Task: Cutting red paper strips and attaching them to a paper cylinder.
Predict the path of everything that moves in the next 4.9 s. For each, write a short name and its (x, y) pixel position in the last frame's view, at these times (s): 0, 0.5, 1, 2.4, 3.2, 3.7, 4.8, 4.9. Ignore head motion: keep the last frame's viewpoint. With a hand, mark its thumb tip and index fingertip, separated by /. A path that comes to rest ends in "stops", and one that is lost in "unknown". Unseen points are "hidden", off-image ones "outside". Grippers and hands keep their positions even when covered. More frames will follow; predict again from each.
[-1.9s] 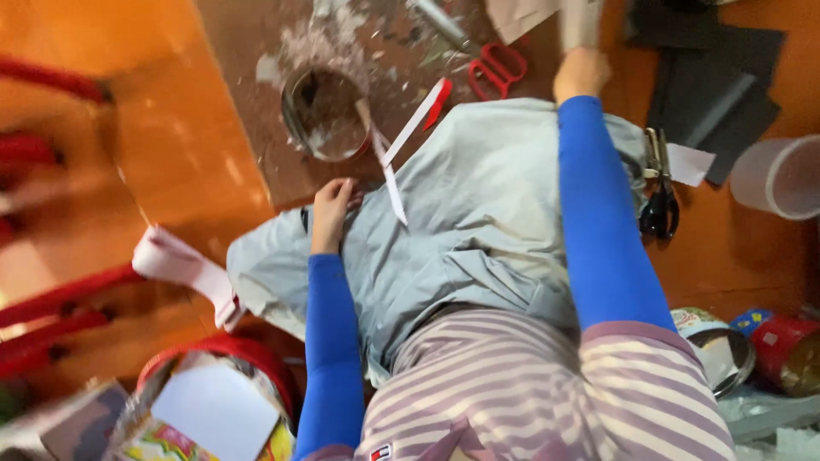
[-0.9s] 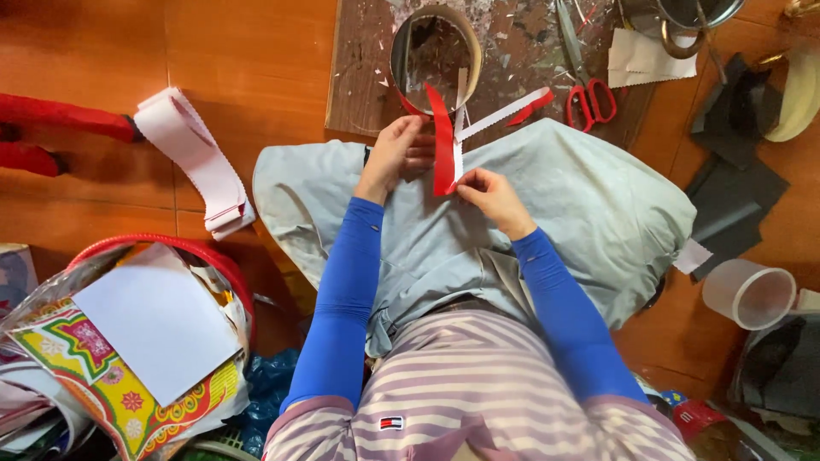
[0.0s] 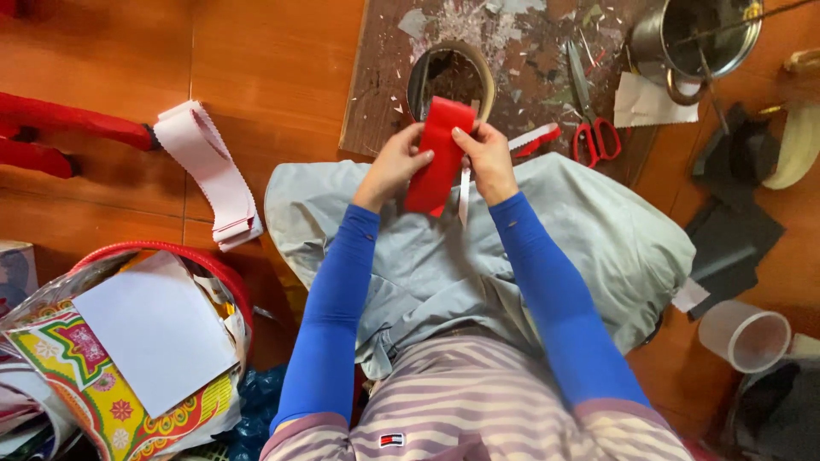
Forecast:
red paper strip: (438, 156) (418, 107) (419, 106) (413, 117) (417, 115) (418, 124) (425, 97) (429, 96)
left hand: (432, 153)/(434, 129) (406, 107)/(399, 116) (404, 105)/(396, 113) (403, 112)/(394, 110) (402, 108)/(399, 90) (400, 109)/(400, 98) (410, 109)/(407, 96) (414, 106)/(411, 94)
right hand: (457, 129)/(457, 131) (431, 79)/(434, 82) (433, 78)/(434, 82) (418, 71)/(402, 63) (417, 72)/(409, 67) (412, 87)/(405, 81) (425, 63)/(416, 57) (435, 63)/(425, 47)

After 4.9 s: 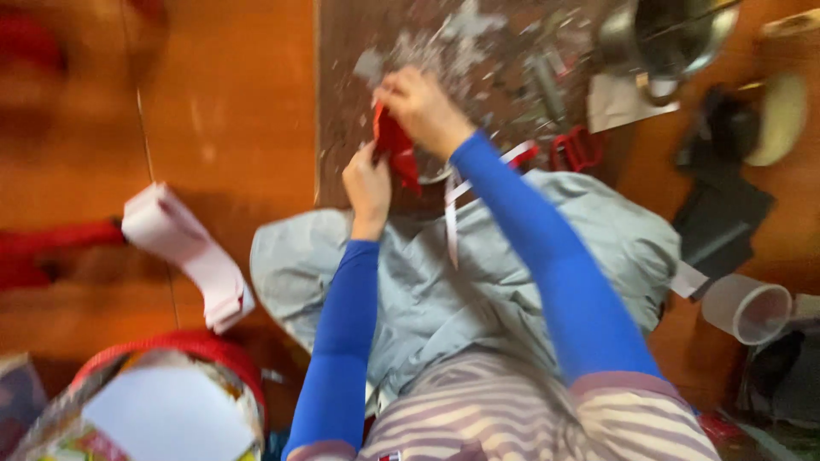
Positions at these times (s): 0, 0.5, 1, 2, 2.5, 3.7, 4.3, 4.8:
red paper strip: (395, 143) (409, 125) (416, 139) (439, 156) (404, 191) (452, 274) (443, 271) (429, 290)
red-handled scissors: (566, 125) (566, 125) (566, 125) (557, 114) (558, 111) (491, 244) (491, 250) (486, 249)
left hand: (381, 153)/(376, 141) (396, 146)/(388, 135) (398, 149)/(387, 140) (421, 202)/(416, 187) (421, 227)/(409, 199) (478, 304)/(449, 264) (465, 306)/(442, 263) (463, 309)/(427, 264)
right hand: (395, 113)/(382, 99) (417, 150)/(433, 114) (430, 161)/(450, 115) (568, 158)/(579, 147) (571, 170)/(582, 130) (536, 392)/(487, 316) (520, 367)/(491, 313) (499, 355)/(486, 310)

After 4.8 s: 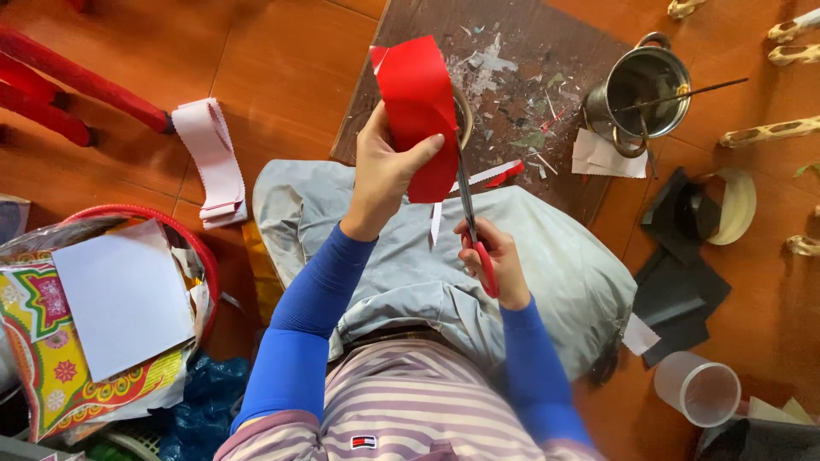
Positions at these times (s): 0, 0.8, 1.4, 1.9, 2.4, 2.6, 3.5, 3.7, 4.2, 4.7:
red paper strip: (420, 115) (449, 140) (450, 140) (445, 143) (455, 152) (449, 161) (497, 186) (510, 182) (492, 175) (483, 197)
red-handled scissors: (470, 225) (476, 222) (471, 219) (467, 219) (466, 217) (468, 219) (545, 237) (561, 233) (539, 181) (562, 195)
left hand: (440, 138)/(424, 96) (460, 169)/(454, 128) (443, 157)/(438, 132) (437, 155)/(432, 128) (442, 170)/(442, 142) (436, 174)/(441, 146) (506, 182)/(519, 164) (522, 172)/(534, 155) (497, 149)/(498, 143) (449, 181)/(449, 175)
right hand: (459, 253)/(458, 233) (461, 243)/(459, 217) (460, 246)/(456, 225) (455, 247)/(455, 226) (461, 250)/(456, 226) (465, 255)/(462, 230) (521, 261)/(528, 237) (536, 246)/(546, 226) (507, 202)/(520, 184) (510, 208)/(533, 195)

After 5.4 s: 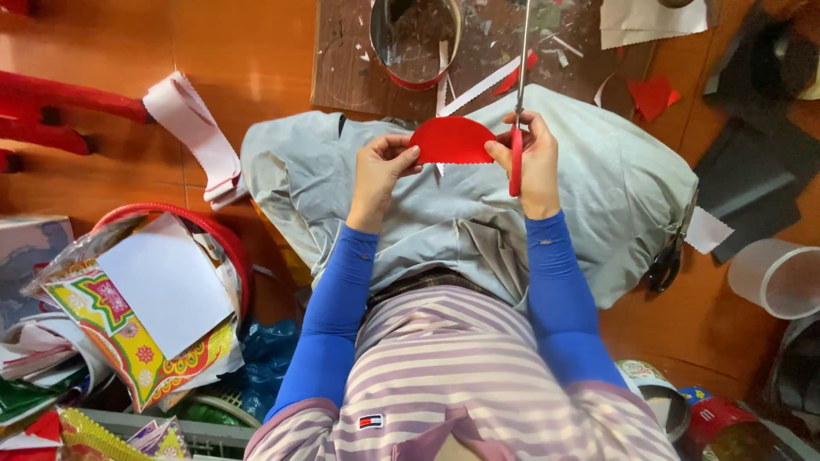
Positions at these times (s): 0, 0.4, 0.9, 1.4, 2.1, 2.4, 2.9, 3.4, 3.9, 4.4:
red paper strip: (452, 141) (442, 158) (392, 23) (392, 16) (393, 5) (397, 3) (466, 57) (482, 66) stops
red-handled scissors: (519, 113) (500, 129) (509, 103) (490, 96) (449, 121) (438, 145) (466, 155) (477, 164) stops
left hand: (414, 147)/(413, 140) (419, 139)/(422, 131) (373, 39)/(371, 41) (375, 31)/(372, 35) (376, 24)/(373, 29) (384, 27)/(382, 30) (438, 82)/(435, 82) (451, 93)/(448, 93) (455, 94)/(452, 93) (462, 85)/(454, 58)
right hand: (489, 145)/(507, 122) (477, 153)/(489, 127) (485, 124)/(499, 107) (472, 119)/(482, 102) (443, 141)/(443, 133) (432, 161)/(429, 158) (452, 175)/(449, 155) (462, 187)/(458, 162) (466, 186)/(462, 163) (461, 178)/(462, 162)

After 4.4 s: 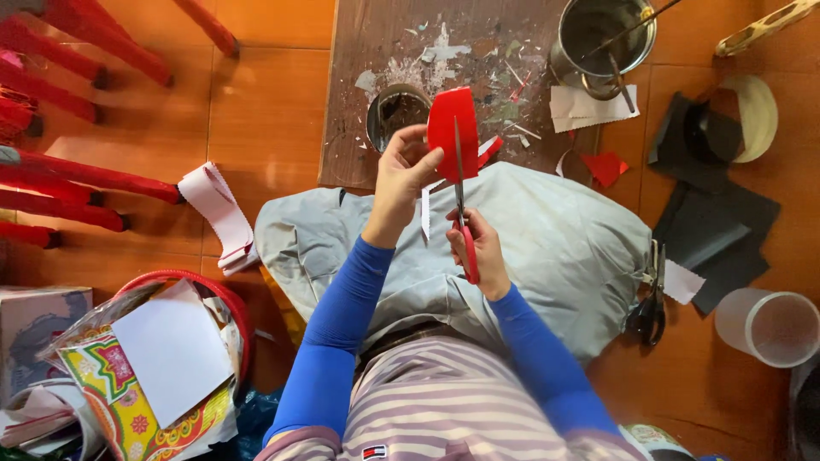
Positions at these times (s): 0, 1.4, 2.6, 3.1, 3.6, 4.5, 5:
red paper strip: (452, 133) (460, 157) (462, 196) (460, 195) (470, 179) (423, 156) (422, 162)
red-handled scissors: (461, 215) (470, 213) (508, 175) (503, 185) (517, 188) (459, 230) (461, 225)
left hand: (437, 151)/(431, 133) (460, 159)/(454, 126) (443, 191)/(453, 167) (437, 193)/(444, 171) (428, 179)/(428, 168) (428, 171)/(425, 177) (435, 176)/(432, 180)
right hand: (448, 229)/(448, 218) (454, 221)/(456, 211) (482, 199)/(497, 178) (480, 205)/(493, 184) (484, 203)/(498, 185) (447, 244)/(439, 226) (445, 240)/(441, 225)

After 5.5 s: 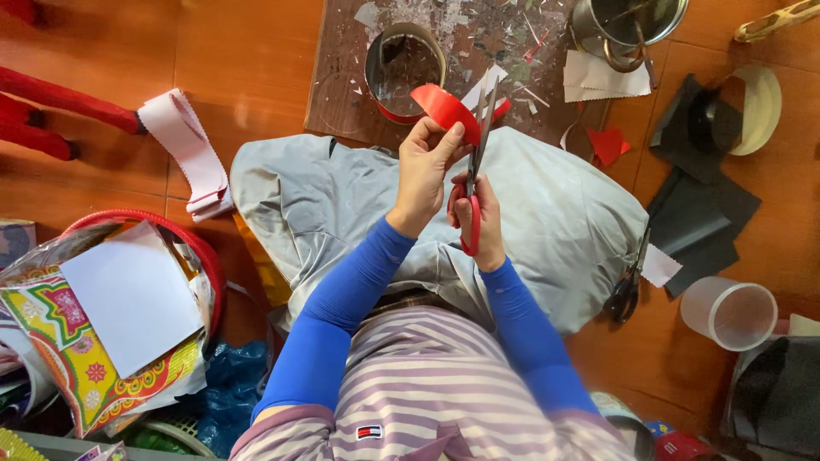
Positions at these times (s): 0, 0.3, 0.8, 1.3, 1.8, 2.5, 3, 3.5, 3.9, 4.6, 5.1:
red paper strip: (447, 109) (442, 105) (409, 90) (378, 59) (368, 31) (364, 41) (366, 45) (365, 49) stops
red-handled scissors: (473, 182) (473, 179) (542, 95) (510, 48) stops
left hand: (454, 126)/(451, 131) (450, 122)/(450, 124) (419, 103)/(415, 112) (372, 63)/(369, 57) (358, 56)/(359, 60) (350, 48)/(350, 47) (353, 49)/(351, 52) (353, 51)/(352, 56) stops
right hand: (460, 200)/(454, 183) (458, 193)/(456, 181) (532, 111)/(542, 94) (400, 56)/(403, 47) (373, 29)/(374, 29) (369, 35)/(375, 35) (372, 26)/(374, 32) (369, 25)/(372, 31) (365, 41)/(367, 46) (363, 37)/(367, 45) (364, 31)/(367, 41)

